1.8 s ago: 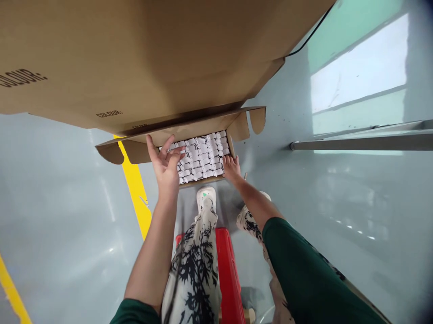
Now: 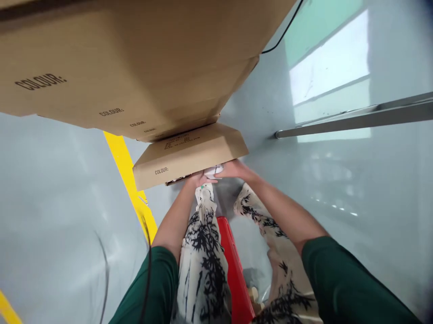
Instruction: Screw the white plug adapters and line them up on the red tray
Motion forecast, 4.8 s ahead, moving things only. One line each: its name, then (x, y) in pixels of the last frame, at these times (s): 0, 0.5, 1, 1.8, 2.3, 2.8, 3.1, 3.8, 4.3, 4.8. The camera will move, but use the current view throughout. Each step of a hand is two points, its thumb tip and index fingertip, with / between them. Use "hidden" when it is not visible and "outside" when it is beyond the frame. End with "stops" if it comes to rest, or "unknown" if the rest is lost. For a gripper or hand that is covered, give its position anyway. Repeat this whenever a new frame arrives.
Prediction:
cardboard box of adapters with hinged lid: (191, 157) (191, 157) (191, 157) (191, 157) (191, 157) (191, 157) (189, 158) (188, 141) (190, 140) (193, 139)
bunch of white plug adapters: (213, 171) (185, 315) hidden hidden hidden hidden hidden hidden hidden hidden
right hand: (211, 167)/(213, 160) outside/(212, 290) unknown

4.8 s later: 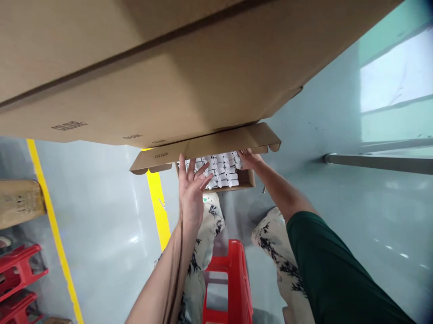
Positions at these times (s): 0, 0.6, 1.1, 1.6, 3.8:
cardboard box of adapters with hinged lid: (210, 163) (212, 160) (205, 164) (190, 188) hidden
bunch of white plug adapters: hidden hidden (240, 166) (218, 211) hidden
left hand: (205, 173)/(182, 152) (206, 172)/(183, 151) (205, 175)/(186, 153) (220, 206)/(222, 190) unknown
right hand: (235, 162)/(234, 153) (235, 163)/(234, 155) (235, 167)/(234, 156) (210, 235)/(232, 187) unknown

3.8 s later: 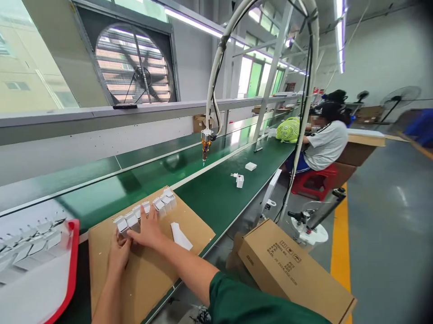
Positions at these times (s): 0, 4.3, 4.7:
bunch of white plug adapters: hidden outside (128, 276)
left hand: (131, 233)/(121, 224) outside (136, 296)/(111, 280)

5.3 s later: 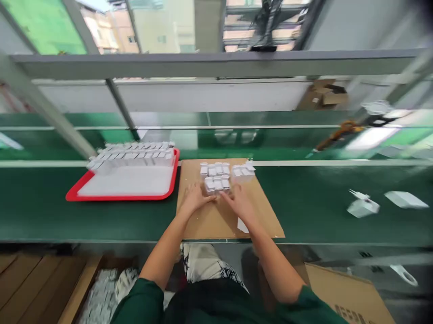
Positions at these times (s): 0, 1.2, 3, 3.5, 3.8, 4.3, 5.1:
cardboard box of adapters with hinged lid: (103, 291) (42, 323) hidden hidden hidden hidden hidden
bunch of white plug adapters: (217, 184) hidden (207, 182) stops
bunch of white plug adapters: hidden hidden (241, 191) (233, 175) (235, 179) stops
left hand: (212, 197)/(201, 187) outside (144, 255)/(146, 252) (203, 196)/(194, 185) (205, 198)/(193, 184) (198, 197)/(190, 185) (201, 202)/(194, 187)
right hand: (216, 192)/(222, 185) (110, 293)/(105, 290) (235, 195)/(243, 186) (235, 179)/(243, 173) (261, 188)/(264, 185) (255, 190)/(258, 186) (267, 153)/(273, 151)

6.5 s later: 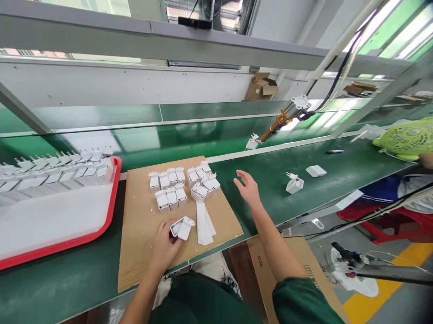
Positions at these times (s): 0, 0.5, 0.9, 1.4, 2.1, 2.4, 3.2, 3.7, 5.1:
white plug adapter: (181, 228) (184, 232) (182, 221) (186, 232) (182, 230) (181, 232) (198, 222) (215, 220) (220, 218)
white plug adapter: (253, 142) (240, 153) (235, 158) (236, 185) stops
gold dispensing tool with blue tip: (277, 124) (277, 124) (277, 124) (277, 124) (277, 124) (277, 124) (321, 172) (390, 206) (398, 200)
left hand: (181, 233)/(180, 222) (183, 236)/(183, 223) (180, 229)/(177, 221) (182, 235)/(184, 224) (185, 240)/(174, 229) (183, 238)/(178, 228) (200, 230)/(197, 216) (216, 229)/(216, 210) (221, 227)/(223, 209)

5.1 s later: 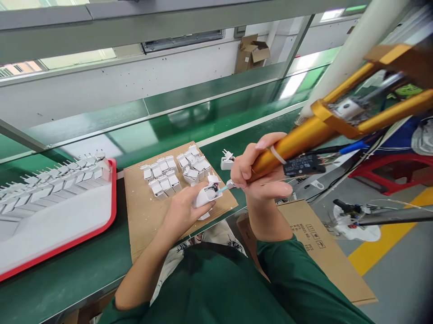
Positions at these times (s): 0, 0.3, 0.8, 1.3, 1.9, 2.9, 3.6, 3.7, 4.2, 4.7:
white plug adapter: (208, 193) (210, 201) (218, 198) (218, 198) (219, 198) (213, 198) (179, 207) (180, 209) (183, 214) (184, 217)
gold dispensing tool with blue tip: (311, 133) (308, 147) (289, 155) (282, 156) (282, 156) (270, 158) (252, 161) (255, 160) (260, 155) (257, 153)
left hand: (210, 201)/(210, 185) (215, 207)/(211, 192) (227, 209)/(219, 191) (228, 207)/(218, 189) (228, 208)/(219, 190) (220, 207)/(212, 189) (182, 204)/(178, 192) (184, 206)/(182, 197) (189, 215)/(189, 210) (188, 217)/(193, 209)
right hand: (287, 192)/(262, 152) (300, 206)/(264, 157) (295, 205)/(259, 164) (292, 194)/(258, 166) (290, 193)/(259, 165) (300, 210)/(256, 165) (296, 167)/(254, 146) (295, 162)/(253, 146) (289, 162)/(254, 147) (278, 160)/(254, 143)

